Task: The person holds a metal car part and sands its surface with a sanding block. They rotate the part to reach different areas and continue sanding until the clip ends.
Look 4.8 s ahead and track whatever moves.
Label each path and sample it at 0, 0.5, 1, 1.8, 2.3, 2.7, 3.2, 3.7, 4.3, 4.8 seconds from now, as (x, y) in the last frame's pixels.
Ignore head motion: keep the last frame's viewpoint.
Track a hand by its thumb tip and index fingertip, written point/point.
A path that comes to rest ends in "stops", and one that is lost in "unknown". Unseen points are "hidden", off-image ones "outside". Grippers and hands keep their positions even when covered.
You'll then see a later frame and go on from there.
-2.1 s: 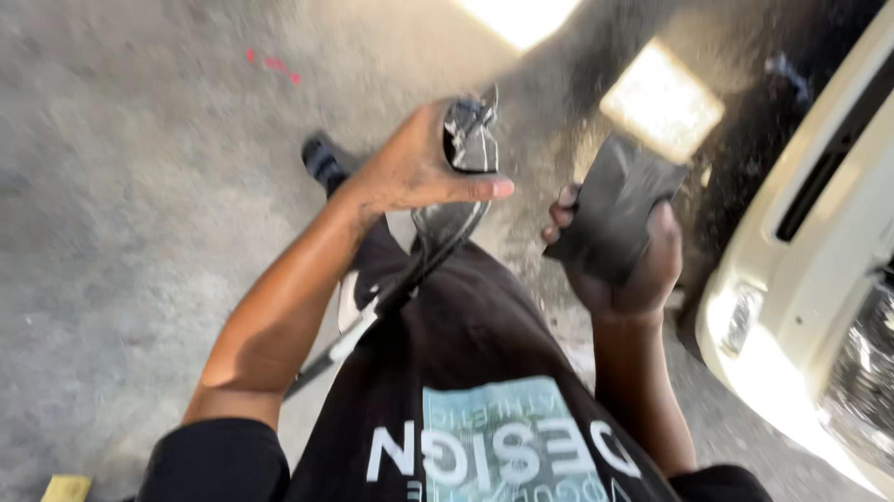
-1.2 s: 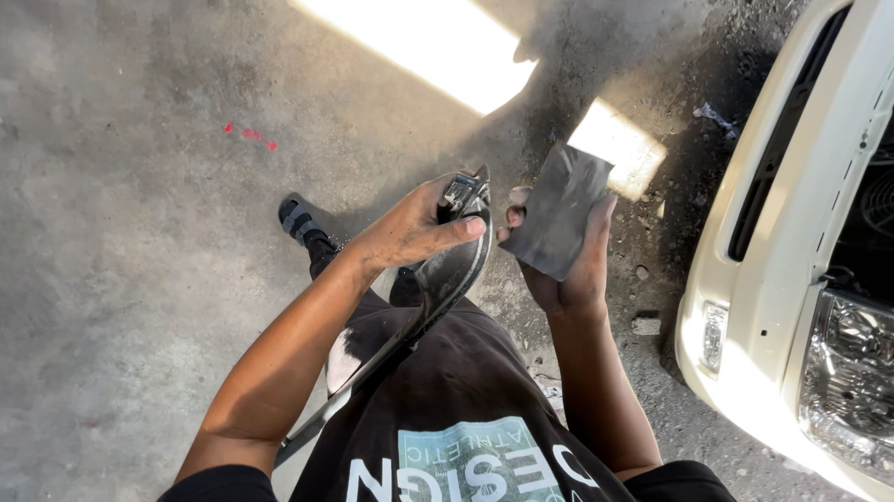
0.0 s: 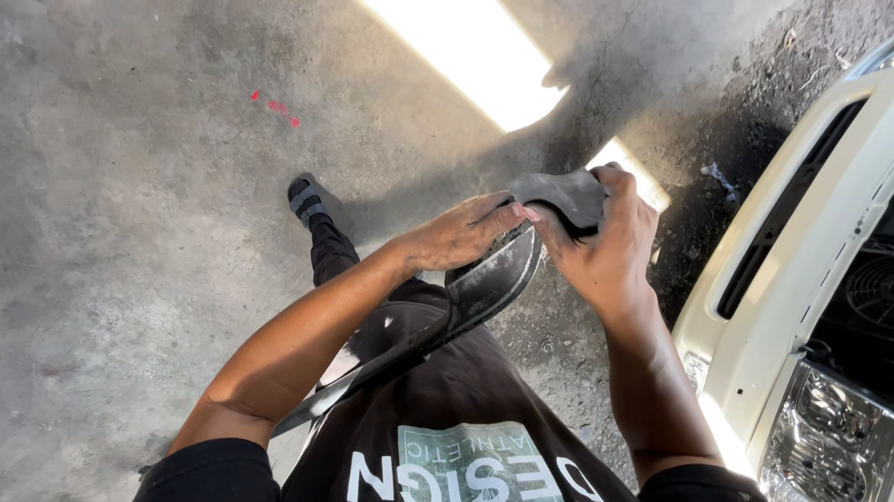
long black car trim part with curved bracket end: (461, 307) (459, 313) (457, 306) (456, 311) (452, 308) (439, 288) (439, 278) (433, 258) (432, 273) (438, 282)
dark gray sandpaper sheet: (566, 195) (569, 194) (565, 170) (559, 184) (563, 205) (538, 154) (549, 163) (622, 209) (551, 173) (561, 189)
left hand: (520, 210)/(539, 201) (526, 211)/(547, 201) (525, 198)/(545, 190) (528, 202)/(552, 206) (523, 209)/(545, 213) (515, 195)/(538, 191) (513, 183)/(530, 180) (514, 151)/(524, 174) (503, 173)/(524, 194) (514, 184)/(526, 206)
right hand: (526, 203)/(585, 175) (526, 185)/(562, 157) (541, 167)/(566, 161) (528, 177)/(562, 168) (527, 178)/(563, 184) (518, 169)/(551, 165) (537, 161)/(563, 167) (574, 193)/(611, 191) (519, 162)/(561, 172) (531, 149)/(560, 166)

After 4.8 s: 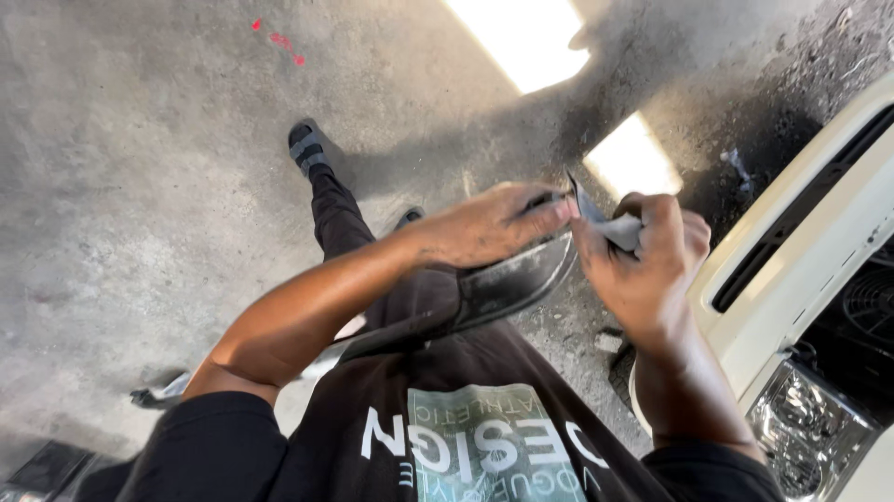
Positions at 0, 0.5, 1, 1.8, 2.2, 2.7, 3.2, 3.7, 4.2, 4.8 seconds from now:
long black car trim part with curved bracket end: (472, 301) (469, 294) (458, 296) (459, 312) (490, 291) (501, 296) (512, 297) stops
dark gray sandpaper sheet: (612, 227) (607, 200) (547, 192) (578, 215) (652, 203) (679, 179) (688, 186) (678, 239) (672, 203) (677, 179)
left hand: (560, 213)/(563, 224) (559, 214)/(562, 221) (532, 222)/(550, 208) (533, 222)/(543, 215) (589, 205)/(567, 220) (607, 200)/(597, 207) (629, 210)/(627, 198) (618, 213)/(624, 213) (619, 219)/(615, 224) (619, 220)/(626, 206)
right hand: (584, 182)/(613, 204) (580, 177)/(616, 197) (533, 201)/(575, 213) (553, 203)/(584, 217) (620, 163)/(657, 186) (628, 168)/(667, 186) (641, 170)/(689, 187) (636, 188)/(675, 202) (635, 191)/(672, 204) (637, 183)/(674, 203)

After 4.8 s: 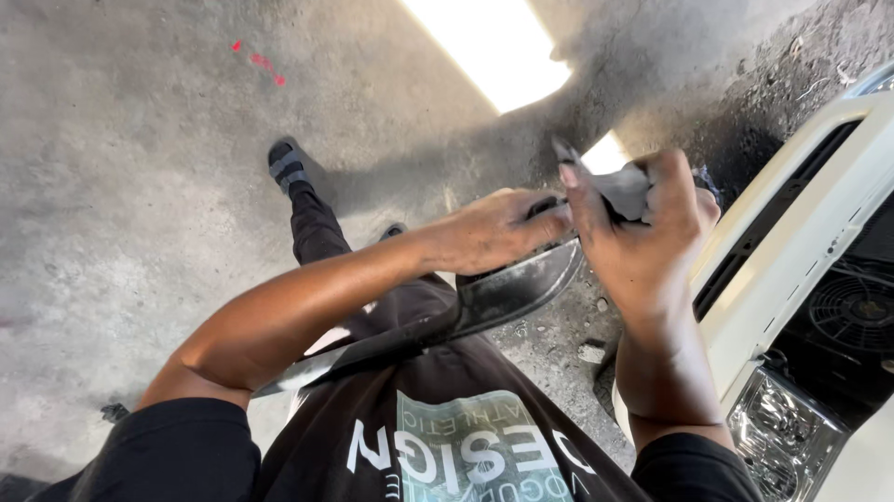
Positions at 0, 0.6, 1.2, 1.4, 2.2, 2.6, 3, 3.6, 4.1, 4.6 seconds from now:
long black car trim part with curved bracket end: (469, 307) (467, 303) (467, 316) (470, 321) (446, 315) (428, 304) (434, 285) (408, 245) (375, 171) (373, 142)
dark gray sandpaper sheet: (617, 190) (740, 189) (614, 208) (621, 227) (644, 275) (515, 349) (459, 311) (442, 271) (610, 145) outside
left hand: (564, 226)/(579, 216) (564, 207)/(538, 233) (561, 225)/(562, 227) (562, 236)/(573, 235) (532, 219)/(499, 247) (509, 204)/(500, 195) (516, 194)/(506, 177) (418, 294)/(384, 238) (363, 212)/(354, 164) (373, 195)/(382, 177)
right hand: (583, 193)/(616, 212) (679, 173)/(727, 186) (587, 209)/(621, 218) (578, 214)/(626, 221) (623, 270)/(644, 266) (539, 357)/(511, 322) (472, 292)/(472, 299) (447, 249)/(449, 246) (649, 54)/(603, 107) outside

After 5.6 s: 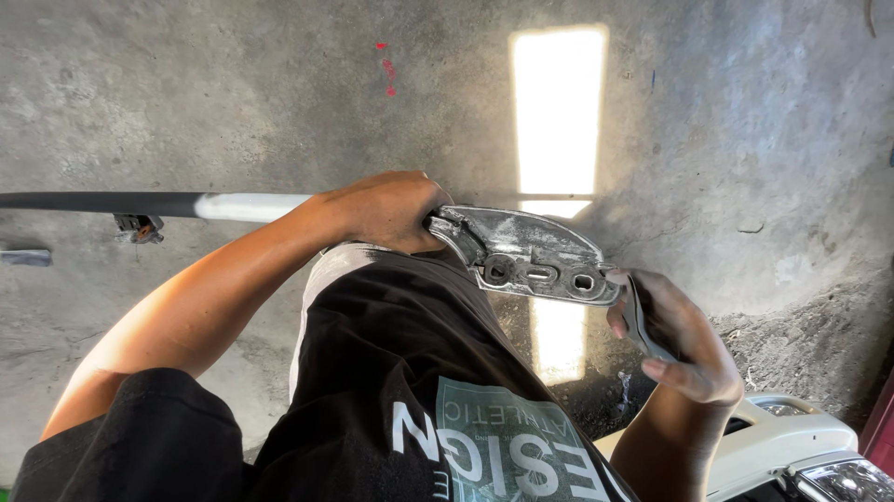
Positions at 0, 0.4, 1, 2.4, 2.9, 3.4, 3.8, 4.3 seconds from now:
long black car trim part with curved bracket end: (464, 231) (457, 242) (449, 247) (449, 244) (462, 239) (463, 244) (461, 231) (429, 246)
dark gray sandpaper sheet: (640, 321) (649, 326) (695, 293) (664, 294) (649, 279) (646, 287) (647, 288) (662, 257)
left hand: (447, 251)/(432, 238) (438, 261)/(419, 251) (437, 264)/(423, 253) (422, 253)/(422, 234) (431, 245)/(421, 240) (428, 243)/(441, 231) (431, 216)/(432, 199) (402, 277)/(413, 244)
right hand: (641, 362)/(611, 275) (669, 376)/(623, 278) (745, 311)/(690, 256) (656, 310)/(663, 244) (641, 298)/(643, 230) (634, 304)/(635, 242) (646, 311)/(624, 245) (615, 278)/(629, 243)

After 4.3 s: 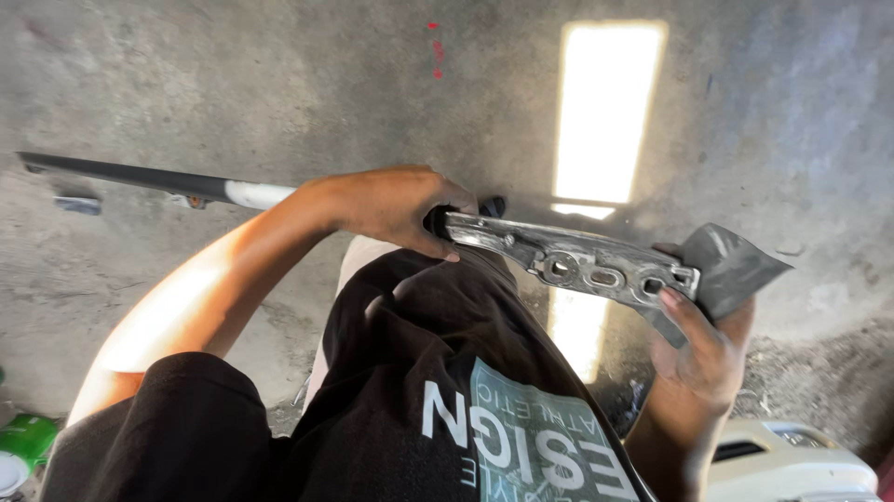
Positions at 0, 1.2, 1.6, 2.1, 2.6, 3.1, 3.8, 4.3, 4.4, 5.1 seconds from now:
long black car trim part with curved bracket end: (482, 234) (501, 281) (559, 269) (554, 252) (569, 272) (551, 357) (521, 421) (487, 427) (495, 407) (563, 413)
dark gray sandpaper sheet: (724, 272) (782, 331) (721, 288) (685, 274) (650, 383) (589, 476) (636, 483) (661, 466) (627, 447) outside
left hand: (453, 262)/(465, 231) (472, 314)/(492, 285) (552, 279)/(510, 276) (579, 263)/(573, 244) (574, 282)/(565, 248) (561, 387)/(561, 334) (509, 453)/(532, 362) (531, 472)/(582, 433) (538, 453)/(592, 413) (538, 442)/(612, 380)
right hand: (669, 287)/(690, 253) (716, 364)/(757, 321) (666, 301)/(694, 255) (636, 287)/(671, 243) (688, 406)/(663, 344) (612, 498)/(623, 444) (610, 468)/(671, 456) (647, 463)/(695, 458) (650, 454)/(682, 442) outside/(687, 499)

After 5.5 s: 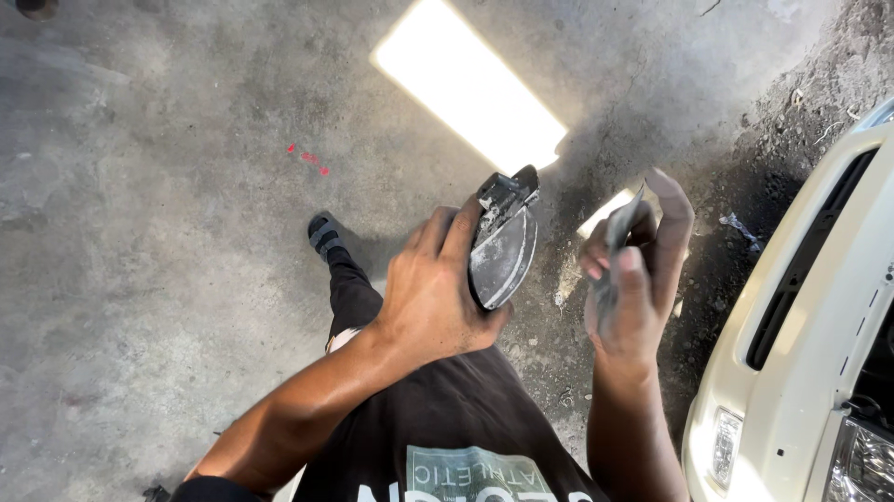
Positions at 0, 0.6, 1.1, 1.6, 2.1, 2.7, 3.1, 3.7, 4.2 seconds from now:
long black car trim part with curved bracket end: (494, 272) (516, 293) (533, 300) (537, 278) (529, 283) (493, 285) stops
dark gray sandpaper sheet: (615, 258) (607, 212) (619, 209) (717, 184) (747, 212) (643, 230) (708, 252) (709, 276) (747, 276)
left hand: (499, 303)/(471, 199) (519, 332)/(494, 227) (536, 345)/(506, 239) (534, 320)/(498, 221) (535, 328)/(501, 223) (502, 319)/(473, 219) (503, 305)/(476, 214) stops
right hand: (619, 239)/(639, 181) (561, 219)/(637, 151) (567, 205)/(630, 165) (771, 128)/(658, 118) (865, 159)/(743, 128) (607, 248)/(688, 209) (676, 304)/(762, 220) (677, 314)/(773, 231) (738, 305)/(781, 206)

